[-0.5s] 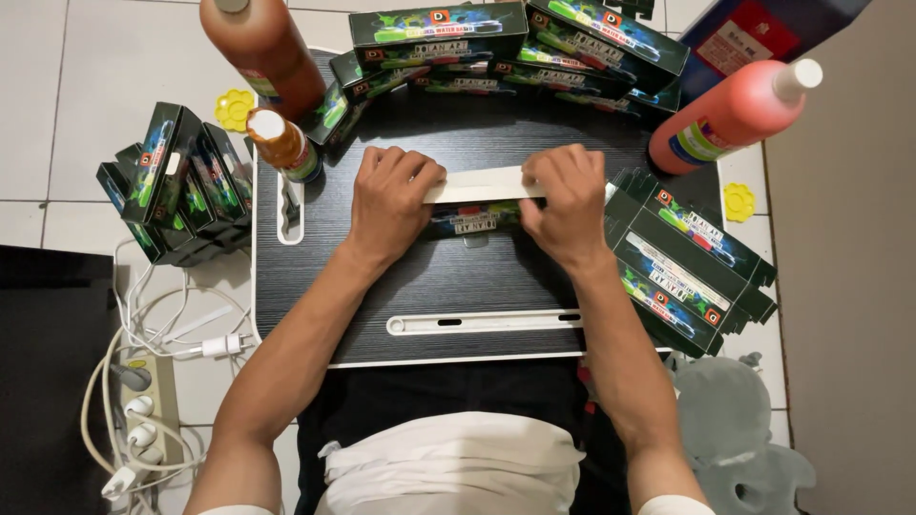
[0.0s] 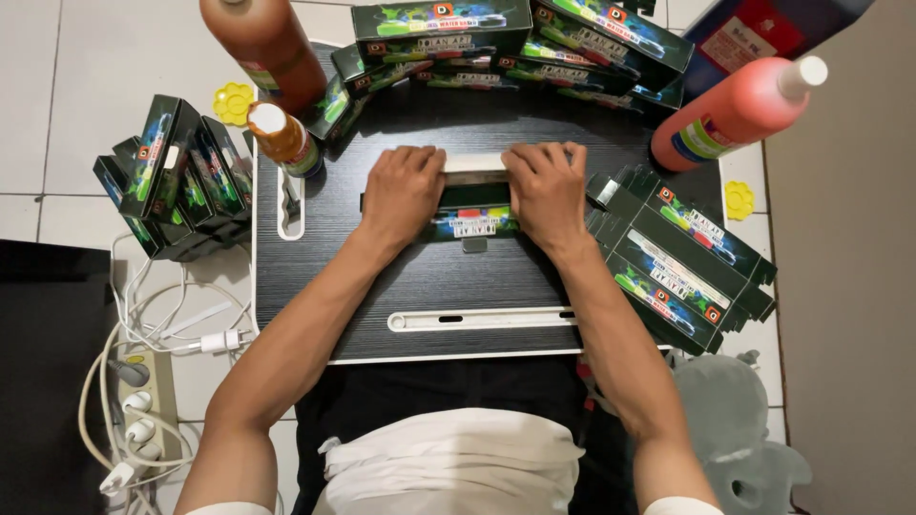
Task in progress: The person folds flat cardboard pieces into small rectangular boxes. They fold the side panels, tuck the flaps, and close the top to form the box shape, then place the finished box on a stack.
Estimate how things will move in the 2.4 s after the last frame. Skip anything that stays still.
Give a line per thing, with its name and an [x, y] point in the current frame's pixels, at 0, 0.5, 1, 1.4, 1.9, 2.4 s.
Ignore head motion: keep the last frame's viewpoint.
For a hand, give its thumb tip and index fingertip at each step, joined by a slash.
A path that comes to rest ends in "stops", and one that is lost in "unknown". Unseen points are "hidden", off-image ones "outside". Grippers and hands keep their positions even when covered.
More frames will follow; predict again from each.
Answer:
left hand: [437, 173]/[442, 157] [459, 190]/[454, 165] [443, 189]/[436, 150] [430, 164]/[448, 163] [438, 224]/[439, 222] [443, 189]/[447, 189]
right hand: [511, 166]/[502, 160] [505, 186]/[491, 164] [501, 182]/[498, 156] [532, 167]/[524, 165] [518, 226]/[515, 224] [511, 191]/[504, 186]

